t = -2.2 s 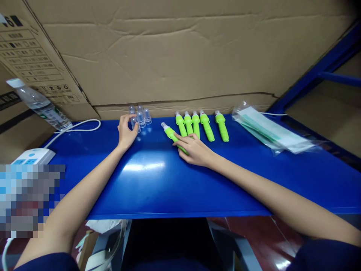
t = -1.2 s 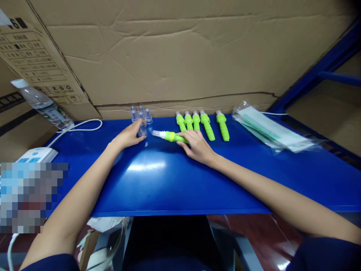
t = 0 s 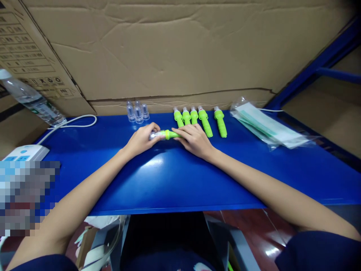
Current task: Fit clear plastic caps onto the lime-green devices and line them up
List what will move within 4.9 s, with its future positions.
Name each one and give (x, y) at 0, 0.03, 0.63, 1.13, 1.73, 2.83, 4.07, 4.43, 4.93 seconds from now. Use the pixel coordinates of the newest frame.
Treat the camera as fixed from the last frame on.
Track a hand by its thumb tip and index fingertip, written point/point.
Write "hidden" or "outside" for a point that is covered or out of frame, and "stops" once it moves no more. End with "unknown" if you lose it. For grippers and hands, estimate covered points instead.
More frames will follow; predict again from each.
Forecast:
lime-green pen-shaped device: (173, 135) (174, 135) (173, 130) (172, 132) (172, 128) (173, 131) (172, 133) (171, 132) (176, 125)
clear plastic cap: (155, 135) (157, 136) (154, 133) (152, 133) (150, 133) (152, 134) (151, 135) (150, 134) (154, 126)
left hand: (164, 137)/(160, 132) (165, 138)/(162, 132) (163, 137)/(159, 128) (161, 139)/(157, 126) (161, 137)/(159, 126) (162, 139)/(161, 125) (162, 140)/(155, 128) (161, 139)/(155, 127) (150, 128)/(145, 116)
right hand: (176, 138)/(172, 130) (176, 138)/(172, 130) (178, 134)/(181, 121) (186, 132)/(183, 131) (191, 128)/(186, 122) (190, 127)/(188, 131) (184, 133)/(185, 137) (183, 131)/(182, 134) (187, 128)/(186, 122)

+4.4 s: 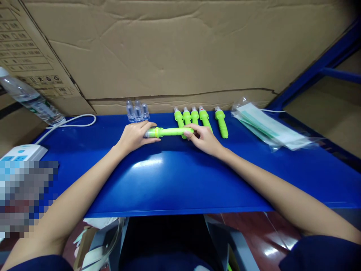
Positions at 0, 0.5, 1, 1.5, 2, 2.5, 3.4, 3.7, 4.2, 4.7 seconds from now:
lime-green pen-shaped device: (171, 132) (176, 126) (172, 130) (168, 132) (169, 131) (161, 129) (152, 133) stops
lime-green pen-shaped device: (180, 123) (180, 123) (180, 123) (180, 123) (180, 123) (180, 123) (181, 129) (181, 129) (181, 127) (193, 108)
clear plastic cap: (149, 134) (154, 126) (161, 119) (167, 116) (168, 115) (158, 115) (153, 114) stops
clear plastic cap: (139, 115) (139, 115) (139, 115) (139, 117) (136, 120) (138, 123) stops
left hand: (160, 139)/(155, 127) (150, 128)/(145, 116) (141, 125)/(142, 112) (143, 124)/(141, 108) (139, 123)/(138, 110) (139, 121)/(139, 112) (141, 123)/(139, 113) (142, 126)/(140, 113) (142, 128)/(140, 113) (143, 128)/(140, 113)
right hand: (183, 132)/(182, 134) (188, 128)/(187, 122) (174, 143)/(172, 141) (170, 152)/(164, 141) (170, 151)/(163, 142) (170, 147)/(163, 133) (177, 138)/(178, 130) (181, 137)/(177, 132) (182, 135)/(178, 129) (199, 116)/(198, 103)

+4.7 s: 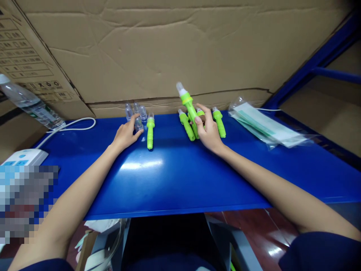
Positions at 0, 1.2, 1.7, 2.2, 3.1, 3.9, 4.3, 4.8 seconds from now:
lime-green pen-shaped device: (191, 109) (183, 120) (181, 122) (175, 125) (176, 134) (171, 129) (168, 124) (170, 128)
clear plastic cap: (139, 125) (146, 121) (147, 122) (150, 128) (155, 134) (149, 130) (145, 129) (148, 132)
left hand: (142, 130)/(139, 115) (155, 124)/(142, 114) (156, 125)/(143, 119) (162, 133)/(149, 125) (168, 141)/(162, 128) (161, 136)/(154, 125) (159, 132)/(151, 124) (160, 137)/(153, 127)
right hand: (196, 117)/(195, 104) (188, 126)/(184, 117) (189, 126)/(184, 118) (186, 128)/(183, 121) (185, 122)/(187, 114) (193, 120)/(191, 136) (189, 122)/(188, 116) (190, 125)/(187, 129)

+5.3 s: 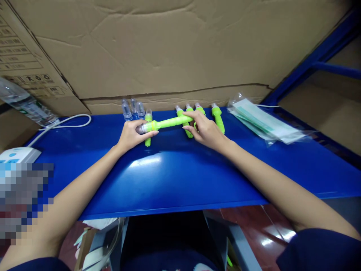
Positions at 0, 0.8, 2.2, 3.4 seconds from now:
lime-green pen-shaped device: (148, 132) (148, 132) (150, 130) (155, 123)
lime-green pen-shaped device: (168, 123) (170, 129) (176, 121) (165, 127)
clear plastic cap: (144, 129) (151, 129) (159, 118) (162, 113)
right hand: (184, 127)/(181, 115) (184, 124)/(187, 136) (181, 125)/(181, 120) (169, 147)/(161, 144)

